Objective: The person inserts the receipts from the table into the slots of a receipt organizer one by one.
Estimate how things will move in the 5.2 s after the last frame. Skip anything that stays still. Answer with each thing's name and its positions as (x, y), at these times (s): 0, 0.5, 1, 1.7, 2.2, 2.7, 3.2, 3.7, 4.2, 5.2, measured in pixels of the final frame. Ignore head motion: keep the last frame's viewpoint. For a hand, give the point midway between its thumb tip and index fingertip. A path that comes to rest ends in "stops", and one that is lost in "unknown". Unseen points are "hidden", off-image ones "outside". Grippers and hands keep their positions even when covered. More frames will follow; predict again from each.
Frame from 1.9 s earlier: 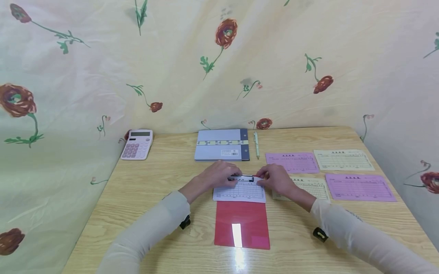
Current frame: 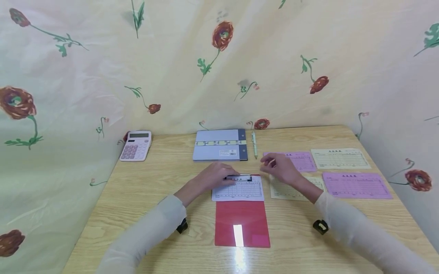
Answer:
purple receipt: (295, 161) (295, 161) (295, 161) (295, 161) (289, 162) (289, 160) (290, 158) (290, 158) (291, 157) (285, 161)
right hand: (269, 166) (295, 143) (313, 142) (312, 151) (311, 153) (311, 153) (313, 153) (315, 150) (317, 148) (307, 146)

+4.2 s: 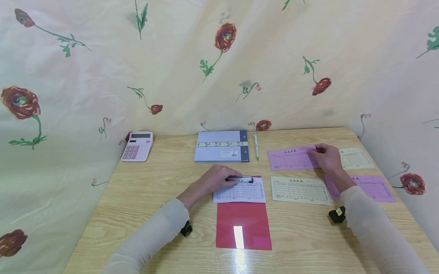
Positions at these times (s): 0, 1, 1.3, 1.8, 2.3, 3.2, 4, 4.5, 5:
purple receipt: (294, 158) (287, 160) (281, 163) (278, 158) (265, 178) (253, 201) (240, 197) stops
right hand: (318, 149) (309, 147) (302, 149) (301, 143) (285, 162) (272, 186) (264, 189) stops

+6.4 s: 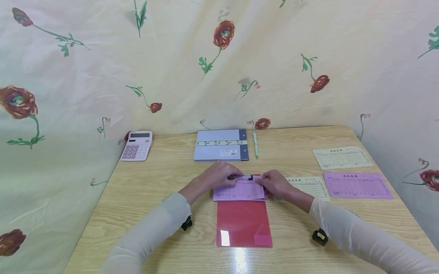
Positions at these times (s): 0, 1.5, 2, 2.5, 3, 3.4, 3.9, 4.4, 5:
right hand: (264, 184) (267, 178) (283, 159) (300, 149) (320, 143) (343, 138) (360, 145) (364, 148) (363, 149)

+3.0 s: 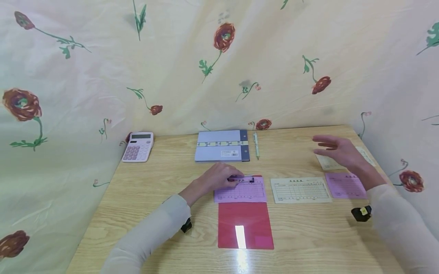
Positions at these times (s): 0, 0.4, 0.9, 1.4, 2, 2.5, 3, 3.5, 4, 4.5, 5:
cream receipt: (341, 160) (341, 160) (341, 160) (342, 160) (341, 157) (341, 154) (336, 145) (326, 136) (312, 134) (286, 142) (266, 176)
right hand: (321, 144) (345, 138) (362, 145) (366, 149) (364, 150) (364, 149) (357, 139) (345, 131) (329, 129) (304, 138) (280, 167)

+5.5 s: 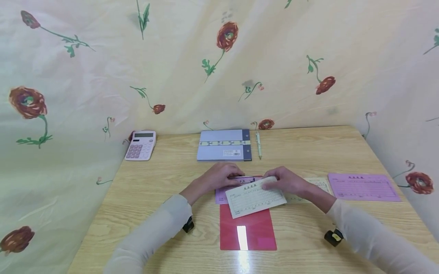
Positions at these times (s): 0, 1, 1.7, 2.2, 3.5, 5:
cream receipt: (255, 197) (246, 200) (243, 200) (243, 198) (241, 191) (241, 191)

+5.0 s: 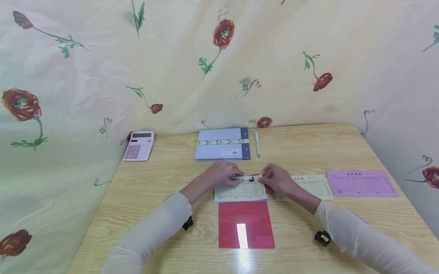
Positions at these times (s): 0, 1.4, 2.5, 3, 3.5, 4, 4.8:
cream receipt: (309, 186) (309, 186) (309, 186) (300, 188) (300, 187) (301, 186) (300, 182)
right hand: (268, 178) (310, 166) (326, 177) (326, 179) (326, 179) (329, 178) (331, 169)

